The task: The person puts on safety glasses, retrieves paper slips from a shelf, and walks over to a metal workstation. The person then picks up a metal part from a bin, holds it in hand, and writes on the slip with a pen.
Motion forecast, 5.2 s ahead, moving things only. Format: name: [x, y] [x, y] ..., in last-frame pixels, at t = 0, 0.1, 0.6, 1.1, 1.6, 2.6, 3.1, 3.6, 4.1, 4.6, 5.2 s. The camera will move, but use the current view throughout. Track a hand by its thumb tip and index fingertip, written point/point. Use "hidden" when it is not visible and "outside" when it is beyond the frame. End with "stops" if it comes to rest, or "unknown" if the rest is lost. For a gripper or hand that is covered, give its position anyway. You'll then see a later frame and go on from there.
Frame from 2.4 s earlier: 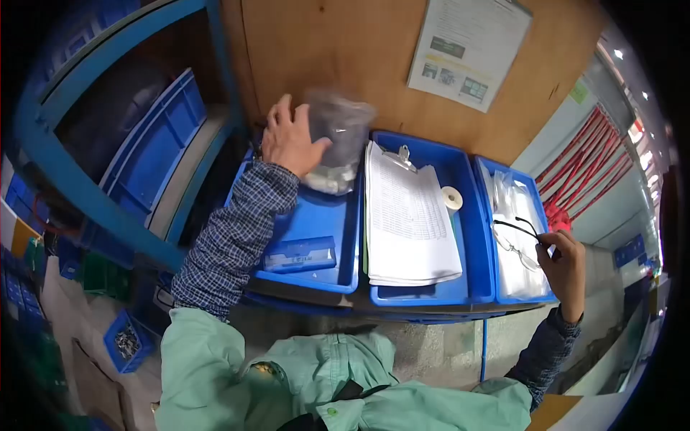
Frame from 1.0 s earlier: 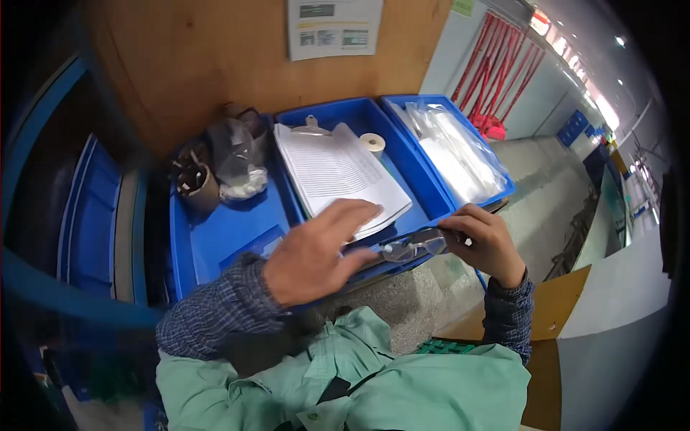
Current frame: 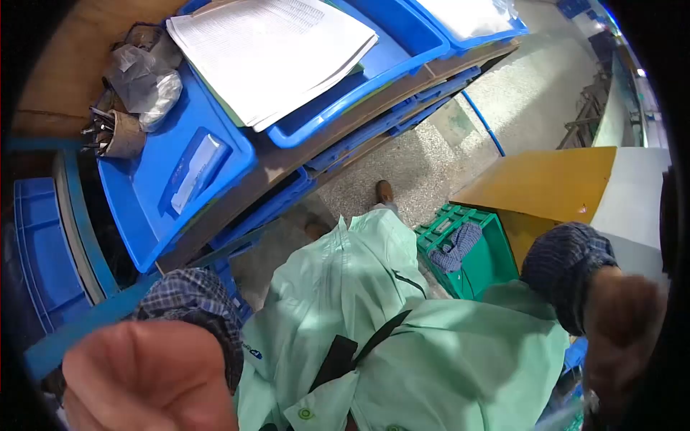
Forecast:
small blue bin of green and red slips: [447, 88] [447, 88] [466, 80] [472, 88] [498, 80] stops
small folded stack of green slips: hidden hidden hidden hidden hidden [464, 138] [441, 144] [447, 134] [428, 119] [435, 109] [448, 121]
long green paper slip: hidden hidden hidden [433, 105] [433, 105] [433, 105] [433, 105] [435, 104] [456, 100] [468, 131] [467, 146]

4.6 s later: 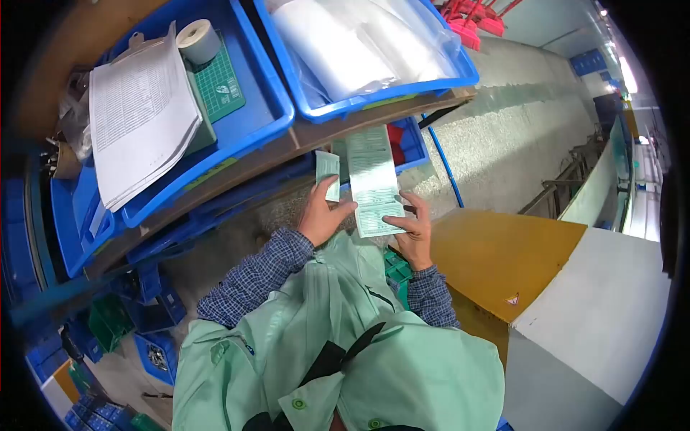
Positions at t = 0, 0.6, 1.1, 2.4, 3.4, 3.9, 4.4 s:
small folded stack of green slips: [328, 172] [342, 187] [431, 149] [437, 169] [428, 158] [410, 135] hidden
long green paper slip: [376, 196] [375, 212] [396, 231] [397, 234] [394, 232] [385, 241] [402, 240]
left hand: [351, 205]/[336, 176] [366, 232]/[356, 191] [421, 181]/[430, 165] [426, 185]/[429, 181] [420, 172]/[423, 169] [405, 151]/[406, 148] [386, 127]/[393, 117]
right hand: [388, 225]/[385, 218] [386, 211]/[386, 197] [404, 229]/[401, 215] [401, 209]/[399, 210] [399, 208]/[400, 205] [399, 213]/[397, 216] [423, 212]/[416, 211]

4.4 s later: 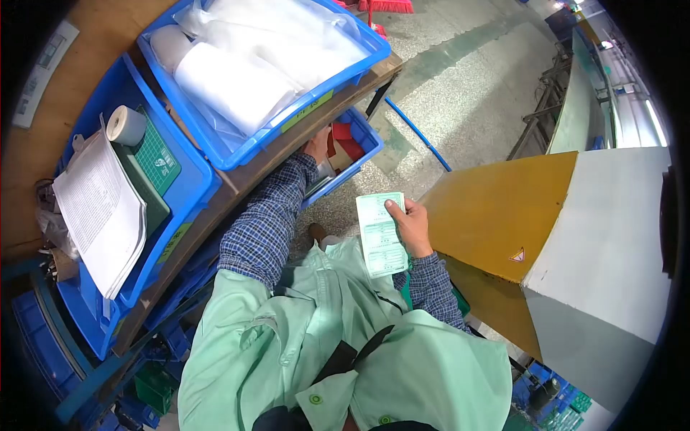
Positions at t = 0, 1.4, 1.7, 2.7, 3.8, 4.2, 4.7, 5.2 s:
long green paper slip: [382, 234] [399, 244] [398, 243] [393, 235] [264, 310] [223, 352] [210, 348] [248, 388]
left hand: [329, 129]/[333, 117] [338, 123]/[335, 115] [337, 119]/[333, 108] [317, 178]/[315, 159] [256, 313]/[262, 310] [211, 357]/[215, 350] [194, 347]/[198, 343] [204, 339]/[209, 338]
right hand: [389, 202]/[383, 203] [409, 219]/[407, 218] [409, 220]/[408, 220] [401, 212]/[401, 211] [246, 298]/[254, 295] [174, 360]/[173, 357] outside outside

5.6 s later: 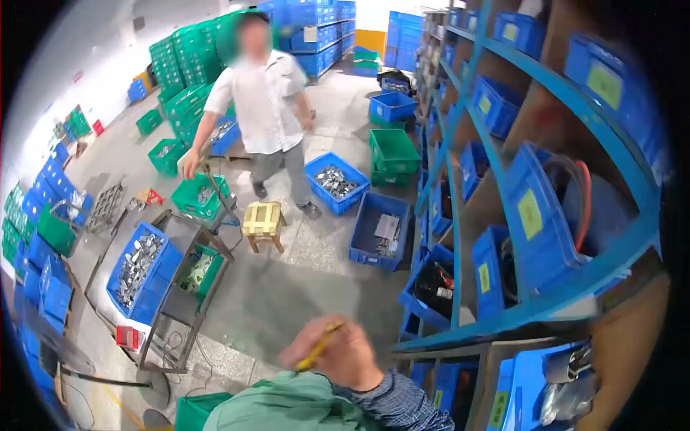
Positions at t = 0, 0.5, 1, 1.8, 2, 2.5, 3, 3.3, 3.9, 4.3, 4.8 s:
long green paper slip: [287, 330] [248, 291] [221, 256] [205, 280] [209, 282] [207, 265] [181, 251] [170, 247] [176, 244] [192, 220] [91, 228]
yellow pen: [319, 347] [390, 351] [366, 308] [228, 271] [224, 271] [201, 236] [207, 82] [194, 87] hidden hidden hidden
left hand: [384, 371]/[380, 370] [236, 288]/[236, 291] [209, 255]/[211, 256] [198, 285]/[199, 285] [204, 292]/[190, 296] [199, 268]/[198, 273] [174, 252]/[176, 258] [164, 247]/[166, 249] [171, 243]/[174, 246] [186, 218]/[188, 221] [92, 227]/[93, 236]
right hand: [331, 328]/[314, 336] [378, 348]/[381, 351] [356, 308]/[361, 309] [216, 279]/[222, 282] [214, 278]/[227, 276] [195, 239]/[200, 238] [206, 86]/[210, 75] [194, 94]/[197, 80] [223, 253]/[231, 257] [229, 251]/[233, 257] [248, 234]/[254, 240]

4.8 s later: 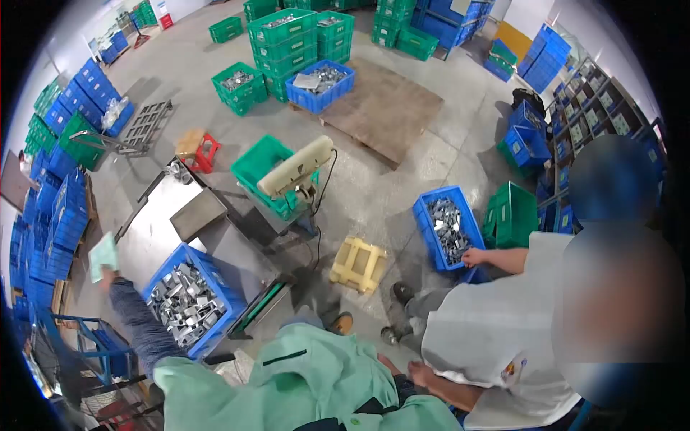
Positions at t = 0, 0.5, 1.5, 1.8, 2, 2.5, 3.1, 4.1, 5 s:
long green paper slip: [103, 256] [89, 236] [171, 153] [211, 118] [218, 111] [210, 112] [286, 88] [212, 103] [171, 135]
yellow pen: hidden hidden [433, 209] [437, 186] [443, 167] [423, 140] [341, 74] [240, 80] [156, 144]
left hand: [104, 258]/[108, 266] [83, 241]/[93, 246] [167, 150]/[172, 161] [210, 110]/[205, 123] [215, 106]/[213, 120] [211, 110]/[208, 120] [282, 89]/[278, 94] [211, 104]/[213, 108] [178, 129]/[181, 134]
right hand: [367, 368]/[368, 367] [378, 323]/[383, 325] [428, 203]/[427, 214] [431, 181]/[430, 190] [437, 162]/[437, 174] [416, 137]/[420, 148] [338, 75]/[341, 81] [241, 83]/[245, 84] [162, 145]/[166, 144]

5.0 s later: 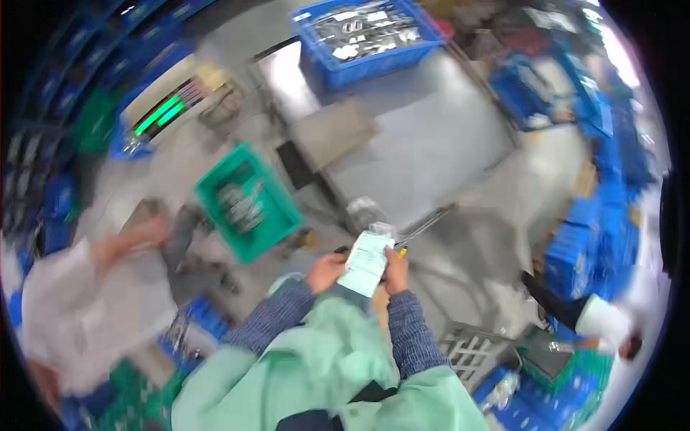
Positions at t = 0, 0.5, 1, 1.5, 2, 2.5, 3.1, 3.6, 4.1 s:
long green paper slip: [367, 263] [632, 143] [520, 149] [402, 220] [380, 196] [375, 212] [377, 214] [378, 226] [382, 229]
yellow pen: [401, 253] [652, 144] [537, 143] [416, 195] [376, 169] [376, 188] [379, 192] [383, 205] [392, 210]
left hand: [346, 265]/[344, 260] [325, 232]/[324, 230] [357, 221]/[353, 218] [326, 263]/[318, 260] [189, 430]/outside [186, 424]/outside [189, 424]/outside [203, 423]/outside [335, 329]/[313, 334]
right hand: [385, 246]/[379, 250] [646, 137]/[648, 143] [528, 140]/[525, 141] [406, 202]/[408, 203] [372, 182]/[374, 180] [373, 200]/[376, 197] [376, 203]/[380, 202] [381, 216]/[387, 216] [387, 220]/[391, 220]

